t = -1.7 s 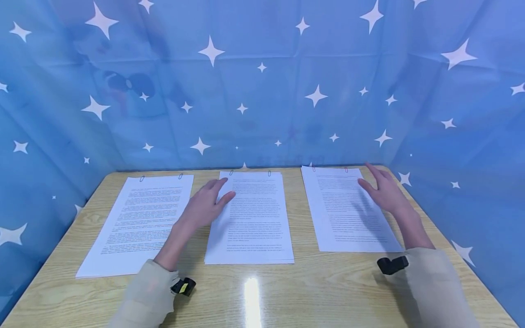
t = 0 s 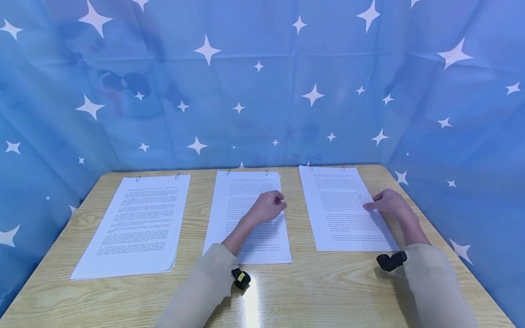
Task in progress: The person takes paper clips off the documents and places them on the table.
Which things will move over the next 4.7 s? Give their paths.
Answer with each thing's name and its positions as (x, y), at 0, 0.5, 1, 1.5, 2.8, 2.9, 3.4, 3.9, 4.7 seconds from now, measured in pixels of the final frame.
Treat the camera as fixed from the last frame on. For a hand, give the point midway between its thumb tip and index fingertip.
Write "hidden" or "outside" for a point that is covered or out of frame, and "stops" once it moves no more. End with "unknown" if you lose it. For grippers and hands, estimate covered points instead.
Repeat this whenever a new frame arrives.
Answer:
printed white document: (341, 208) (341, 209) (338, 211) (340, 212) (334, 201) (333, 198) (325, 193) (307, 189) (271, 194)
pink paper clip: (311, 169) (311, 168) (307, 170) (310, 170) (306, 145) (307, 141) (299, 132) (282, 125) (243, 132)
pink paper clip: (343, 169) (343, 169) (339, 170) (341, 171) (345, 145) (347, 140) (343, 132) (334, 125) (298, 128)
left hand: (291, 201) (303, 203) (309, 206) (312, 209) (310, 195) (307, 193) (297, 188) (276, 188) (234, 200)
right hand: (378, 205) (377, 206) (373, 208) (376, 202) (372, 193) (371, 193) (364, 185) (348, 181) (313, 183)

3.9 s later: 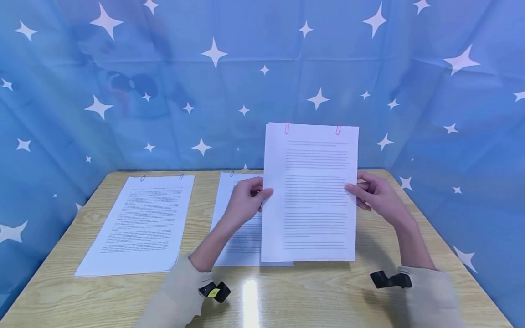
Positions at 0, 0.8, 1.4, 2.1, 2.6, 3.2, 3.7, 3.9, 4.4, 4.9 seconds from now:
printed white document: (310, 192) (275, 197) (268, 200) (268, 202) (268, 205) (268, 210) (268, 212) (269, 212) (270, 214) (272, 209)
pink paper clip: (286, 128) (248, 134) (238, 137) (235, 141) (232, 148) (230, 156) (230, 162) (230, 163) (223, 159) (219, 157)
pink paper clip: (338, 129) (303, 132) (295, 135) (295, 137) (294, 140) (291, 145) (290, 146) (291, 148) (290, 147) (296, 143)
left hand: (279, 191) (238, 202) (233, 201) (230, 182) (231, 165) (232, 156) (236, 158) (236, 158) (227, 152) (220, 151)
right hand: (352, 185) (317, 186) (307, 185) (307, 182) (307, 184) (306, 187) (307, 187) (307, 188) (307, 188) (311, 183)

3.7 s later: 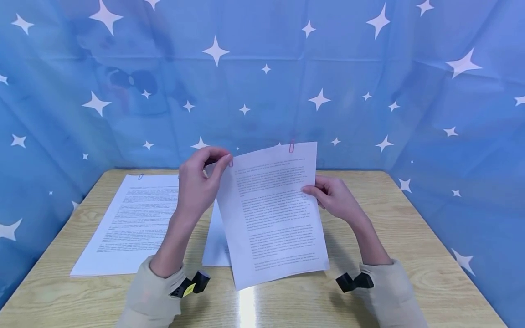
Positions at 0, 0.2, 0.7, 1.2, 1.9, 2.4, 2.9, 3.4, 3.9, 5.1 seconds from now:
pink paper clip: (231, 161) (231, 163) (223, 159) (217, 156) (217, 166) (208, 182) (204, 197) (201, 212) (199, 225) (197, 242)
pink paper clip: (291, 147) (292, 148) (291, 148) (297, 144) stops
left hand: (237, 158) (237, 158) (228, 152) (221, 151) (222, 163) (213, 176) (209, 192) (206, 208) (206, 220) (203, 241)

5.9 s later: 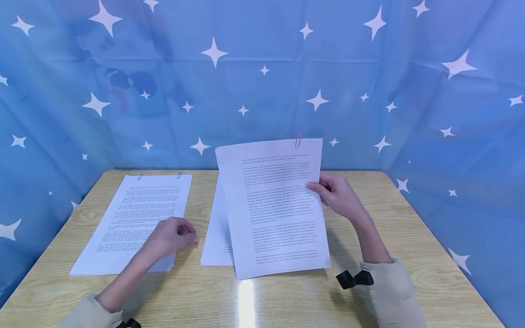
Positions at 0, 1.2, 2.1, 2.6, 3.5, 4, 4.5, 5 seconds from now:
printed white document: (273, 207) (270, 208) (264, 211) (263, 214) (260, 222) stops
pink paper clip: (298, 142) (296, 147) (292, 153) (284, 153) (272, 159) (270, 164) (270, 165) (266, 161)
left hand: (202, 238) (212, 192) (236, 175) (252, 164) (272, 155) (278, 160) (278, 161) (272, 156)
right hand: (312, 184) (309, 185) (303, 186) (300, 188) (293, 194) stops

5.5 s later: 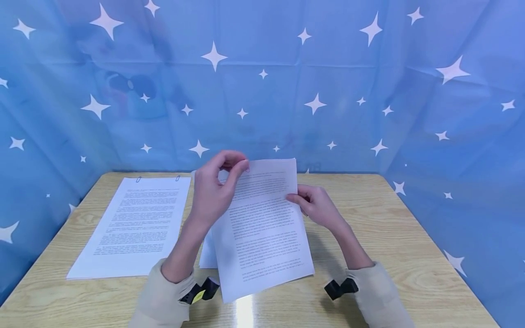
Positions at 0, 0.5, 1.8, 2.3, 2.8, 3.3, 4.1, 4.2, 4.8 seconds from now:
pink paper clip: (248, 169) (229, 175) (194, 208) (189, 225) (186, 238) (185, 244) stops
left hand: (254, 163) (235, 172) (200, 203) (194, 221) (191, 234) (191, 240) (191, 222) (192, 218) (202, 195)

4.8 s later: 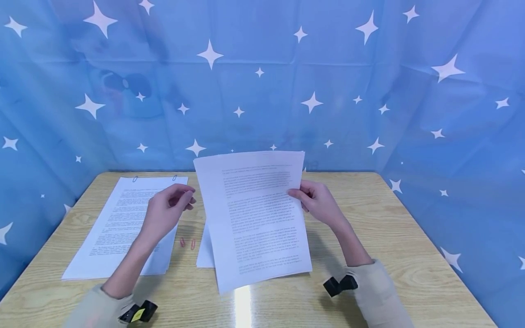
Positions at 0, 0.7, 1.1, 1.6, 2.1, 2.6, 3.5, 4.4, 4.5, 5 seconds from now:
printed white document: (255, 218) (263, 206) (268, 200) (271, 195) (282, 192) (301, 191) (328, 196) (336, 213) stops
left hand: (199, 194) (222, 193) (230, 199) (235, 192) (249, 189) (269, 190) (298, 198) (308, 209) (309, 210) (310, 215)
right hand: (293, 190) (302, 183) (309, 180) (317, 183) (326, 188) (343, 187) (368, 191) (370, 203) (371, 204) (374, 206)

